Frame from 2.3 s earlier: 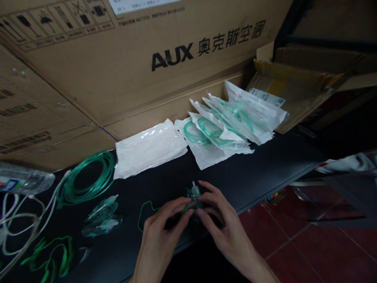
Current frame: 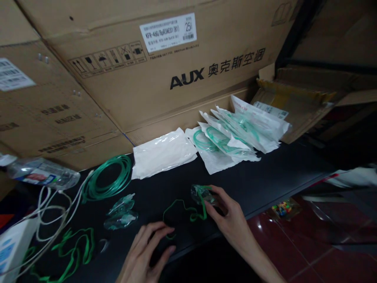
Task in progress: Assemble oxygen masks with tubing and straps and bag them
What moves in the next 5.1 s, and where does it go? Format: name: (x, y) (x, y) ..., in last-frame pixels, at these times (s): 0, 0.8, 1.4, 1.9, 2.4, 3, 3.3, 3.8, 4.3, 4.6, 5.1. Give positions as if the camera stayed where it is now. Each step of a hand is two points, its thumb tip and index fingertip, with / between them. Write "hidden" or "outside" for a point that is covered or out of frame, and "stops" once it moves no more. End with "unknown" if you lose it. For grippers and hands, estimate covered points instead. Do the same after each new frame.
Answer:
clear green oxygen mask: (202, 195) (195, 196) hidden hidden (203, 243) (203, 250) (204, 244) (201, 238) (200, 234) (191, 208) (193, 202)
green elastic strap: (179, 208) (199, 204) (184, 196) (172, 189) (199, 263) (187, 242) (188, 216) (186, 214) (188, 207) (180, 208) (186, 199)
left hand: (169, 240)/(173, 229) (189, 178)/(197, 180) unknown
right hand: (204, 200)/(205, 189) (201, 188)/(198, 190) unknown

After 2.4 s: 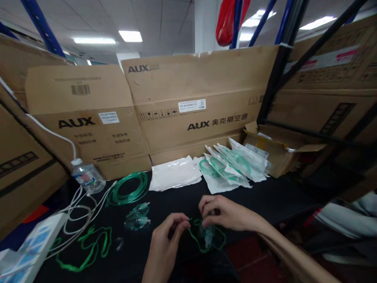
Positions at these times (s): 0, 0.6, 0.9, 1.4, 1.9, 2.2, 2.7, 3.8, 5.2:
clear green oxygen mask: (205, 230) (205, 223) (206, 222) (204, 220) (203, 221) (197, 209) (198, 208) (197, 213) (189, 213)
green elastic strap: (201, 245) (196, 218) (197, 206) (195, 205) (196, 204) (189, 208) (193, 205) (192, 217) (183, 225)
left hand: (184, 219)/(186, 222) (193, 224)/(196, 227) (197, 219)/(200, 224) (195, 219)/(198, 224) (197, 226)/(205, 215) (194, 221)/(195, 210) (194, 226)/(197, 218) (192, 224)/(196, 209) (183, 208)/(186, 205)
right hand: (201, 227)/(202, 229) (207, 221)/(206, 226) (205, 218)/(205, 223) (204, 217)/(203, 222) (201, 214)/(203, 220) (203, 212)/(198, 203) (202, 217)/(193, 215) (204, 228)/(192, 222) (200, 219)/(186, 205)

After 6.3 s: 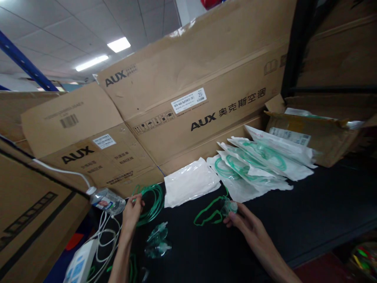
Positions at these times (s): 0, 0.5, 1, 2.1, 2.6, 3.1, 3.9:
clear green oxygen mask: (229, 208) (229, 207) (229, 208) (230, 210) (230, 210) (267, 213) (283, 230)
green elastic strap: (208, 215) (209, 214) (209, 215) (210, 217) (210, 218) (246, 228) (276, 264)
coiled green tubing: (148, 203) (148, 203) (129, 203) (116, 194) (69, 170) (109, 183) (213, 223)
left hand: (145, 197)/(142, 195) (155, 199)/(152, 197) (116, 186)/(120, 187) (106, 180)/(109, 182) (23, 154)/(51, 153) (72, 156)/(91, 159) (216, 267)/(217, 244)
right hand: (229, 212)/(225, 210) (230, 213)/(226, 211) (230, 212)/(225, 211) (230, 213)/(225, 213) (230, 213)/(226, 212) (280, 216)/(264, 212) (291, 228)/(277, 225)

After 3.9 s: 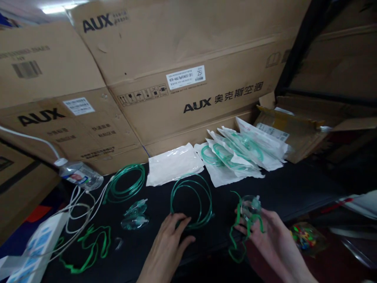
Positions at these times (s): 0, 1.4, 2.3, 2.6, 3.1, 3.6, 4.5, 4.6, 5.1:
clear green oxygen mask: (250, 208) (236, 228) (232, 231) (238, 228) (234, 230) (228, 217) (223, 221) (223, 221) (217, 228)
green elastic strap: (239, 233) (239, 253) (238, 256) (246, 257) (235, 254) (246, 240) (231, 245) (230, 245) (228, 263)
coiled green tubing: (191, 201) (183, 215) (183, 211) (179, 209) (175, 211) (180, 209) (176, 212) (175, 211) (172, 210)
left hand: (188, 237)/(192, 219) (175, 250)/(179, 237) (203, 232)/(203, 214) (195, 221)/(204, 210) (201, 218)/(204, 219) (207, 224)/(210, 223) (207, 235)/(207, 230) (205, 234)/(206, 231) (201, 235)/(202, 230)
right hand: (257, 206)/(247, 204) (239, 212)/(232, 239) (235, 216)/(228, 229) (242, 215)/(233, 225) (238, 229)/(225, 220) (224, 229)/(218, 214) (218, 229)/(210, 225) (218, 229)/(212, 226) (206, 231)/(209, 237)

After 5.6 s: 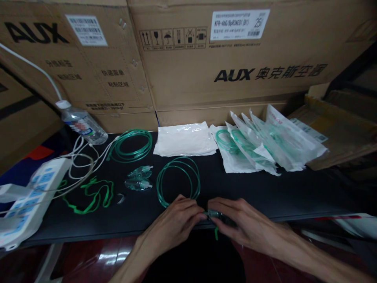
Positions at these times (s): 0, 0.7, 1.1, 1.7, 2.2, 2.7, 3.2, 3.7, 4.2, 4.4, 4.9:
clear green oxygen mask: (219, 216) (221, 215) (216, 217) (212, 218) (209, 187) (198, 183) (205, 183) (212, 186) (213, 183) (205, 183) (216, 178)
green elastic strap: (217, 233) (226, 245) (218, 233) (216, 226) (210, 180) (174, 192) (191, 178) (203, 182) (202, 182) (193, 180) (202, 188)
coiled green tubing: (178, 183) (181, 183) (180, 183) (179, 182) (178, 183) (176, 190) (177, 193) (182, 194) (190, 197) (192, 196) (198, 193)
left hand: (203, 217)/(205, 220) (201, 214)/(206, 211) (203, 217)/(203, 222) (203, 221)/(201, 230) (181, 213)/(187, 197) (188, 221)/(190, 204) unknown
right hand: (214, 221)/(207, 220) (211, 214)/(209, 218) (216, 220)/(208, 218) (218, 223)/(205, 218) (217, 203)/(194, 196) (206, 186)/(192, 192) (207, 180)/(198, 176) (216, 192)/(226, 180) (210, 192)/(210, 179) (204, 194)/(204, 177) (211, 187)/(216, 171)

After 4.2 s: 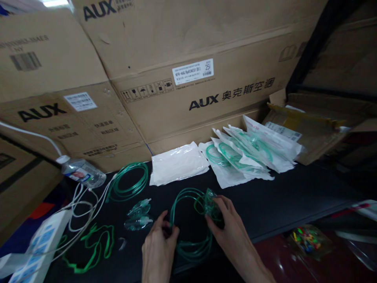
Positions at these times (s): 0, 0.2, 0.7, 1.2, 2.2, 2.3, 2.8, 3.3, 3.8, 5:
clear green oxygen mask: (211, 204) (203, 205) (210, 199) (210, 194) (216, 197) (215, 196) (216, 195) (216, 196) (259, 210) (268, 221)
green elastic strap: (200, 205) (191, 205) (200, 213) (209, 198) (210, 208) (209, 207) (208, 207) (209, 207) (276, 226) (276, 235)
coiled green tubing: (192, 225) (194, 223) (198, 220) (197, 216) (203, 221) (202, 220) (202, 216) (203, 218) (247, 246) (248, 253)
white plastic packaging bag: (178, 164) (178, 164) (178, 164) (178, 164) (178, 164) (178, 164) (178, 164) (177, 164) (185, 189) (188, 191)
left hand: (170, 225)/(168, 214) (174, 226)/(176, 214) (181, 219)/(178, 211) (181, 217)/(177, 207) (155, 182)/(152, 178) (152, 173)/(149, 172) (152, 166)/(148, 163) (152, 161)/(148, 160) (183, 224)/(180, 241) (189, 219)/(197, 212)
right hand: (210, 215)/(207, 200) (205, 218)/(201, 199) (207, 210)/(210, 191) (200, 198)/(204, 192) (211, 192)/(211, 196) (212, 192)/(211, 196) (211, 191)/(210, 191) (213, 190)/(211, 193) (266, 208)/(247, 210) (268, 213)/(265, 232)

